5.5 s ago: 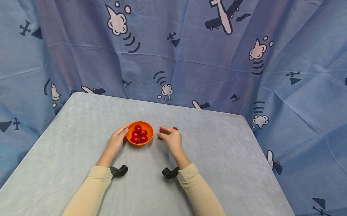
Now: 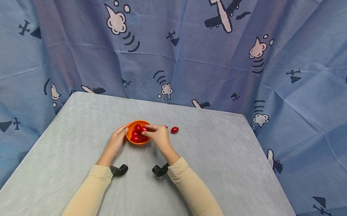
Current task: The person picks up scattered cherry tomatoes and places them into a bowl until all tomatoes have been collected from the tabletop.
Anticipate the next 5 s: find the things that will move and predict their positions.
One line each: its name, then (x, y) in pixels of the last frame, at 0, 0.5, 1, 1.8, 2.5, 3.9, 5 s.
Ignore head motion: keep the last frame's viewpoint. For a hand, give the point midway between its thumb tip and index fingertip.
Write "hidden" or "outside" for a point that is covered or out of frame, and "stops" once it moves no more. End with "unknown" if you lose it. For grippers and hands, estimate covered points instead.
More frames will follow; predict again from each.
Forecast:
right hand: (150, 129) (147, 131) (146, 131) (146, 132) (161, 126) (181, 125) (180, 126)

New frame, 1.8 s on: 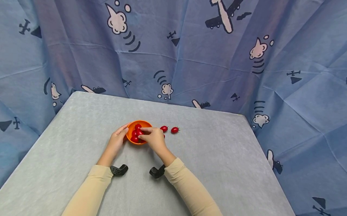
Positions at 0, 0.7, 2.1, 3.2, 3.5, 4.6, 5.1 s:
right hand: (146, 132) (161, 126) (181, 125) (181, 127) (180, 127) stops

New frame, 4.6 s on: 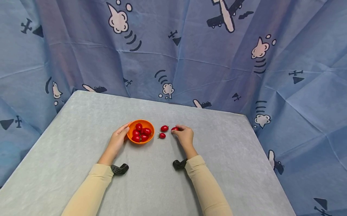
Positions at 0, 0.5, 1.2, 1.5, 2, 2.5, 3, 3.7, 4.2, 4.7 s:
red cherry tomato: (175, 130) (175, 130) (175, 130) (175, 129) (171, 128) (166, 126) (157, 126) (144, 128) (141, 130) (140, 132)
right hand: (180, 128) (180, 128) (179, 129) (179, 128) (176, 126) (170, 125) (161, 125) (148, 127) (145, 128) (143, 130)

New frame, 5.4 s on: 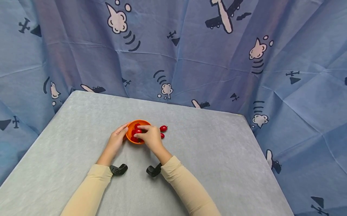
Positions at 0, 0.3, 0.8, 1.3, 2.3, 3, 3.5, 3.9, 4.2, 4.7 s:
right hand: (142, 130) (142, 131) (142, 131) (143, 131) (151, 130) (163, 129) (166, 131) stops

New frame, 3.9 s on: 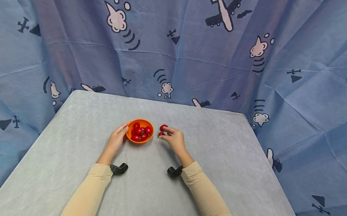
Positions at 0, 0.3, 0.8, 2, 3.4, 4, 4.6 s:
red cherry tomato: (161, 135) (161, 135) (161, 135) (161, 135) (158, 123) (150, 120) (146, 120)
right hand: (167, 132) (167, 132) (166, 133) (166, 134) (163, 122) (156, 119) (152, 119)

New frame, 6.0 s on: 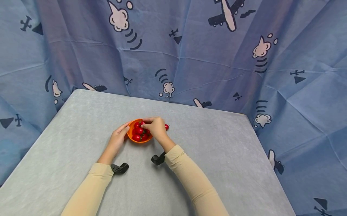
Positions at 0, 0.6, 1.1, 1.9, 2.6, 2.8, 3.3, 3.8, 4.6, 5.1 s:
right hand: (148, 123) (148, 123) (156, 118) (167, 118) (172, 119) (172, 120) (170, 122) (169, 125) (168, 127) (166, 127)

